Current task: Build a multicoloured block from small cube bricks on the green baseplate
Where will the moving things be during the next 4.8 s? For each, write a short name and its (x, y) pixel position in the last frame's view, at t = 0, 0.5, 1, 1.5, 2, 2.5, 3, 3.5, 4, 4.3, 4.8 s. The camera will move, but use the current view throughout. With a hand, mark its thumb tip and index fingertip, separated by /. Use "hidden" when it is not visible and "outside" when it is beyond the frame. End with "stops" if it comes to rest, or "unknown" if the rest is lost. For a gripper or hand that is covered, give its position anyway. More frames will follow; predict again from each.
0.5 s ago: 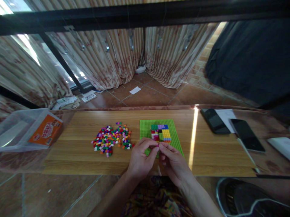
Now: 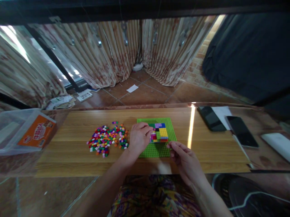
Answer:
left hand: (153, 130)/(154, 130) (153, 129)/(154, 132) (154, 132)/(155, 133) (122, 148)/(125, 144) (115, 147)/(118, 144) (113, 146)/(117, 143) (116, 142)/(118, 142) (108, 146)/(112, 143) (94, 154)/(93, 146) (97, 152)/(95, 144) (96, 152)/(96, 145)
right hand: (172, 143)/(171, 145) (176, 141)/(175, 142) (173, 140)/(172, 142) (165, 154)/(165, 154) (158, 155)/(158, 156) (159, 154)/(159, 156) (161, 153)/(160, 156) (151, 153)/(151, 156) (120, 136)/(118, 137) (116, 138)/(114, 139) (116, 139)/(117, 141)

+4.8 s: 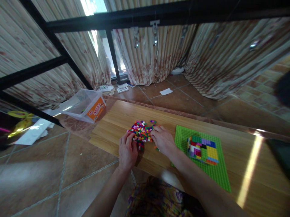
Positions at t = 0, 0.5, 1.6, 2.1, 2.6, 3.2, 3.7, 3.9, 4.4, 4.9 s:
small light pink cube brick: hidden hidden (181, 149) (222, 153) (195, 142) (197, 144) (195, 144) hidden hidden hidden
small magenta cube brick: hidden hidden (136, 126) (162, 143) (179, 155) (192, 156) (193, 156) (192, 155) (189, 152) (187, 148)
left hand: (134, 141)/(135, 134) (135, 123)/(140, 122) (143, 128)/(143, 128) (162, 142)/(165, 141) (181, 152)/(183, 146) (193, 155)/(198, 144) (192, 154)/(198, 144) (192, 154)/(197, 144) (190, 154)/(195, 144) (190, 150)/(186, 147)
right hand: (152, 136)/(152, 138) (153, 138)/(150, 138) (181, 146)/(178, 144) (223, 155)/(219, 152) (199, 143)/(193, 143) (202, 141)/(200, 138) (200, 140)/(198, 135) (199, 139)/(198, 135) (202, 135)/(198, 134) (193, 151)/(189, 147)

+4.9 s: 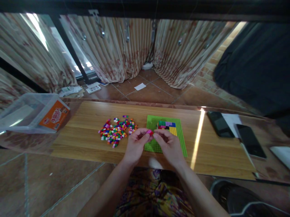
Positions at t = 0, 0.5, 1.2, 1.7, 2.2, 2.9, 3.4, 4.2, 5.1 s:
small magenta cube brick: (150, 133) (139, 136) (130, 135) (127, 134) (150, 138) (160, 127) stops
left hand: (152, 134)/(151, 133) (140, 136)/(140, 139) (130, 135)/(130, 137) (127, 133)/(127, 136) (150, 133)/(151, 140) (155, 132)/(162, 128) (155, 133)/(162, 128) (149, 139)/(154, 133) (113, 150)/(112, 143)
right hand: (155, 135)/(153, 133) (139, 137)/(139, 138) (131, 136)/(132, 135) (133, 134)/(127, 130) (153, 138)/(149, 139) (160, 128)/(161, 133) (165, 132)/(159, 127) (171, 137)/(165, 127) (131, 141)/(129, 141)

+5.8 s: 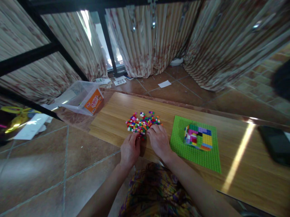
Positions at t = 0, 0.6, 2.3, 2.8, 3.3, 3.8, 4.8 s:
left hand: (139, 139)/(140, 134) (142, 135)/(141, 130) (143, 137)/(144, 133) (141, 127)/(142, 124) (144, 122)/(146, 123) (145, 122)/(145, 125) (198, 129)/(195, 132)
right hand: (148, 133)/(147, 134) (204, 135)/(200, 136) (237, 144)/(236, 146) (230, 146)/(229, 146) (229, 146)/(228, 146) stops

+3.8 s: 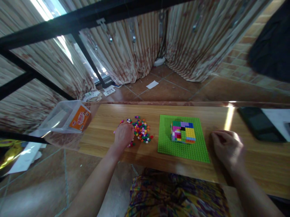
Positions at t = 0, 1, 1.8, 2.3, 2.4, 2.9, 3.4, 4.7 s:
left hand: (131, 128)/(133, 131) (178, 126)/(177, 129) (179, 127)/(177, 130) (176, 126)/(176, 126) (176, 126)/(176, 125) (173, 120)/(172, 122) (127, 130)/(130, 130) (135, 131)/(139, 131)

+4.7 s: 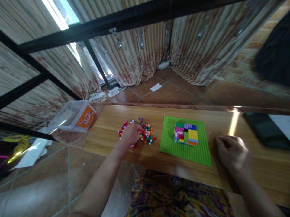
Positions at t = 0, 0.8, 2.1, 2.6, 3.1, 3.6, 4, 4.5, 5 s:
small pink cube brick: hidden (176, 128) hidden hidden (184, 124) (185, 128) (184, 126) (185, 126) hidden
left hand: (138, 131)/(142, 132) (174, 128)/(179, 132) unknown

